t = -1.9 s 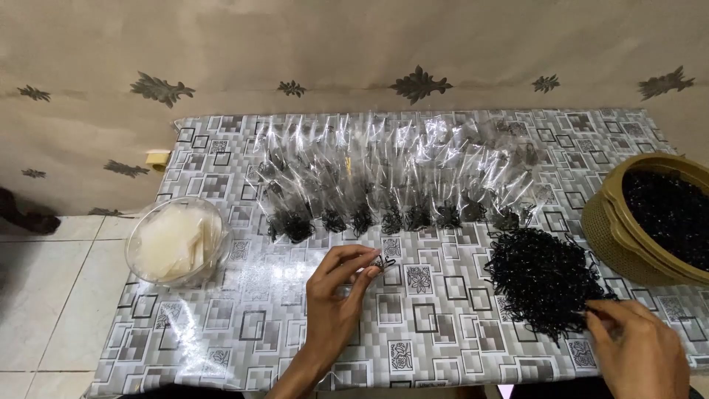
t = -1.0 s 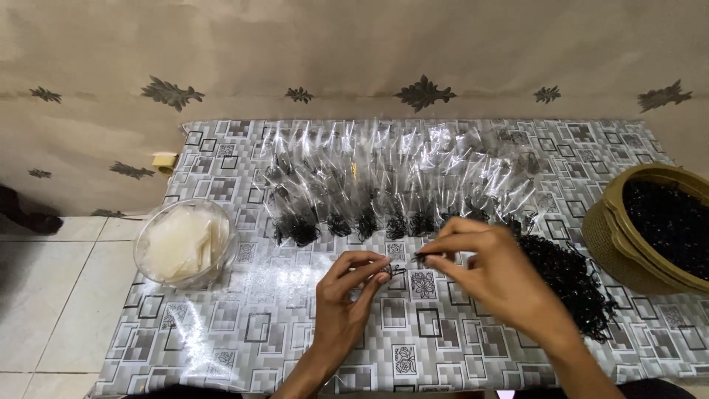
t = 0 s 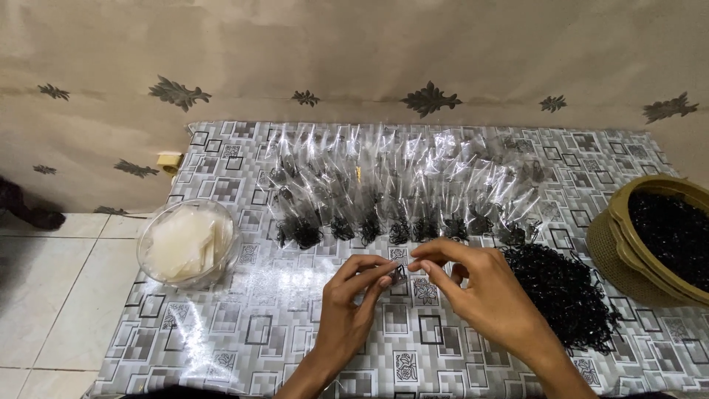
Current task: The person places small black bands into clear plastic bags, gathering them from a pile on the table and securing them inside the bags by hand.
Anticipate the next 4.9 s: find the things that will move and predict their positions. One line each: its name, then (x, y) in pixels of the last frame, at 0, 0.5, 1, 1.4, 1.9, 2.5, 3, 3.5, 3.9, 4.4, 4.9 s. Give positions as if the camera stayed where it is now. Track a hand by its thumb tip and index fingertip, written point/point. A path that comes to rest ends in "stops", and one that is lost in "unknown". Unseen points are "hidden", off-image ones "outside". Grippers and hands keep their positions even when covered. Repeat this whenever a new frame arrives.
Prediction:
left hand: (389, 278)/(399, 261) (400, 288)/(396, 253) (394, 286)/(398, 260) (398, 289)/(399, 260) (401, 293)/(400, 266) (400, 290)/(400, 263) (396, 286)/(399, 267) (396, 286)/(401, 270) (387, 278)/(390, 259) (388, 280)/(391, 258) (393, 286)/(398, 261)
right hand: (423, 269)/(410, 253) (414, 278)/(406, 273) (416, 266)/(404, 289) (421, 254)/(398, 270) (406, 272)/(388, 290) (428, 253)/(402, 263) (414, 268)/(399, 291) (417, 264)/(402, 294) (514, 275)/(511, 246) (505, 270)/(498, 267) (424, 274)/(416, 263)

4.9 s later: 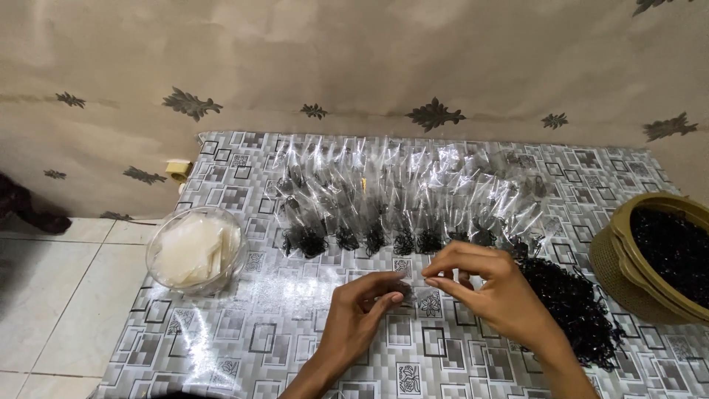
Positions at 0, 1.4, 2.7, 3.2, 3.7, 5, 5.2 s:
small clear plastic bag: (399, 292) (397, 291) (311, 237) (328, 241) stops
small clear plastic bag: hidden hidden hidden hidden (198, 268) (400, 307) (404, 307)
left hand: (399, 297)/(404, 272) (404, 298)/(411, 276) (321, 250)/(302, 224) (227, 268)/(199, 246) (206, 282)/(197, 279) (391, 300)/(398, 302) (393, 304)/(393, 290)
right hand: (431, 286)/(423, 275) (421, 285)/(403, 296) (397, 305)/(386, 299) (519, 283)/(525, 272) (547, 314)/(551, 276) (417, 316)/(410, 302) (421, 302)/(414, 293)

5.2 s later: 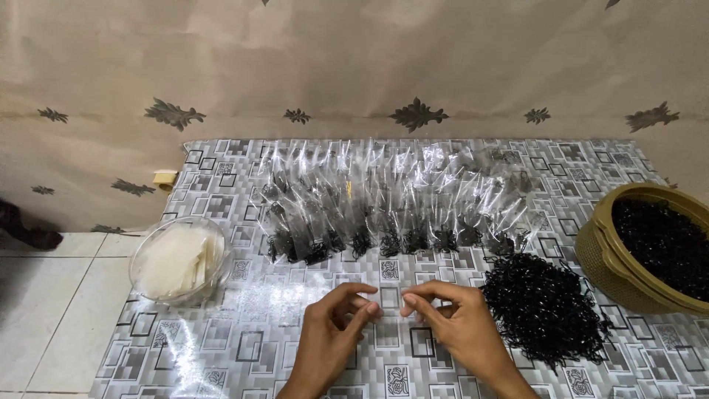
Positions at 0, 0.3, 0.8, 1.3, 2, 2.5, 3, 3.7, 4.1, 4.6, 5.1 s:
left hand: (377, 306)/(378, 292) (379, 309)/(383, 307) (373, 308)/(360, 291) (392, 325)/(393, 290) (383, 316)/(384, 288) (378, 316)/(381, 280) (396, 332)/(398, 284) (388, 317)/(403, 305) (383, 309)/(393, 290) (383, 311)/(385, 294) (376, 306)/(380, 296)
right hand: (406, 303)/(399, 295) (391, 320)/(400, 286) (395, 314)/(393, 311) (403, 301)/(400, 316) (401, 311)/(371, 311) (409, 313)/(373, 319) (407, 314)/(371, 318) (401, 342)/(378, 322) (409, 322)/(400, 314) (397, 334)/(390, 321) (403, 329)/(408, 296)

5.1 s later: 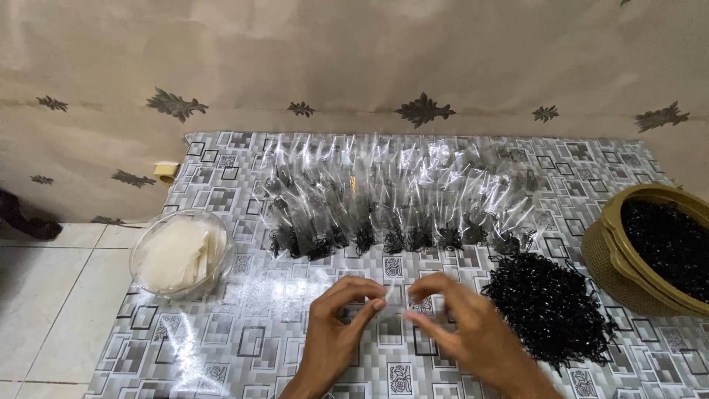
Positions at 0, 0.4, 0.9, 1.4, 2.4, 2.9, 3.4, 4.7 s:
small clear plastic bag: (383, 304) (379, 300) (381, 300) (388, 306) (380, 300) (351, 282) (373, 297) (392, 302)
pinch of small black bands: hidden hidden (512, 287) (432, 293) (384, 295) hidden hidden hidden
small black band: hidden hidden hidden hidden (372, 270) (362, 288) (411, 291) hidden
left hand: (382, 303)/(386, 293) (381, 303)/(384, 287) (388, 304)/(385, 290) (393, 315)/(396, 296) (381, 301)/(387, 290) (351, 282)/(353, 267) (379, 300)/(381, 286) (403, 325)/(396, 284)
right hand: (409, 327)/(415, 294) (516, 332)/(505, 272) (512, 302)/(506, 287) (446, 305)/(441, 289) (425, 292)/(411, 268) (379, 327)/(357, 298) (418, 300)/(410, 288) (420, 299)/(406, 266)

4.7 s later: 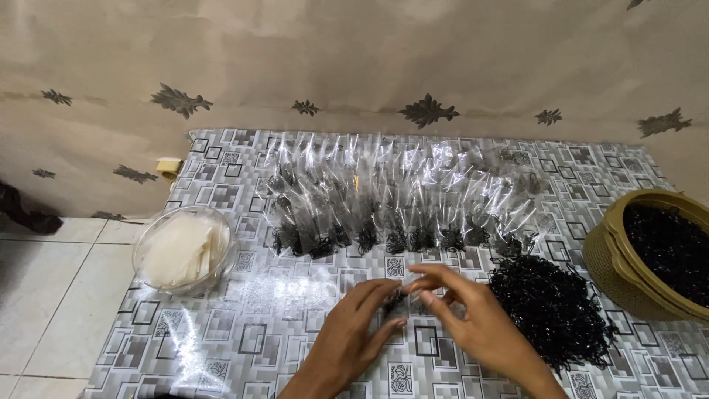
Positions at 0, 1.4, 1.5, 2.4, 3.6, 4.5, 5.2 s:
small clear plastic bag: (393, 303) (380, 297) (380, 297) (394, 309) (391, 307) (383, 299) (391, 308)
pinch of small black bands: hidden hidden (501, 290) (411, 298) hidden hidden hidden
left hand: (404, 326)/(398, 284) (384, 296)/(386, 290) (385, 297)/(386, 289) (394, 312)/(397, 300) (392, 312)/(396, 299) (384, 300)/(387, 290) (392, 313)/(396, 300)
right hand: (422, 300)/(408, 267) (504, 302)/(503, 288) (501, 303)/(499, 291) (427, 306)/(419, 296) (435, 301)/(426, 290) (456, 320)/(417, 282) (428, 301)/(421, 288)

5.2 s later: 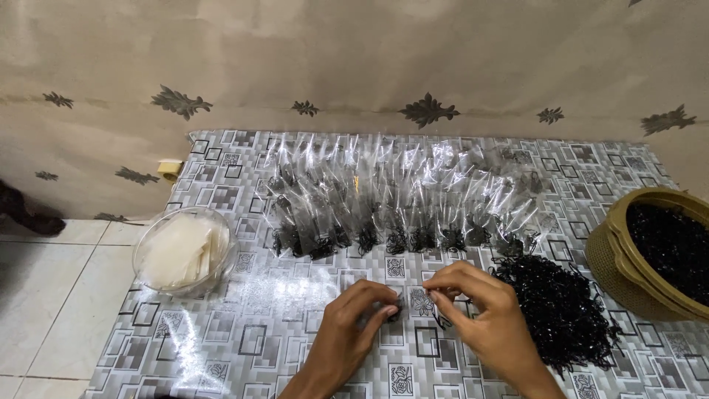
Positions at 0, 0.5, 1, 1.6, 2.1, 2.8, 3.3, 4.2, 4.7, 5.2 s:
small clear plastic bag: (392, 308) (389, 305) (391, 305) (392, 307) (393, 306) (395, 310) (398, 311) (400, 310) (399, 308) (334, 236)
pinch of small black bands: hidden hidden hidden hidden (493, 289) (429, 290) (415, 300) hidden hidden hidden
left hand: (393, 313)/(397, 299) (388, 309)/(393, 294) (388, 310)/(394, 297) (390, 311)/(396, 298) (389, 309)/(395, 295) (394, 313)/(400, 300) (396, 313)/(401, 301) (393, 315)/(400, 295) (405, 320)/(406, 289) (327, 258)/(310, 225)
right hand: (429, 300)/(422, 288) (434, 323)/(427, 290) (434, 324)/(427, 322) (438, 301)/(432, 284) (496, 306)/(496, 285) (441, 300)/(435, 285) (420, 311)/(420, 285) (420, 305)/(398, 312) (413, 311)/(400, 315) (457, 269)/(444, 265)

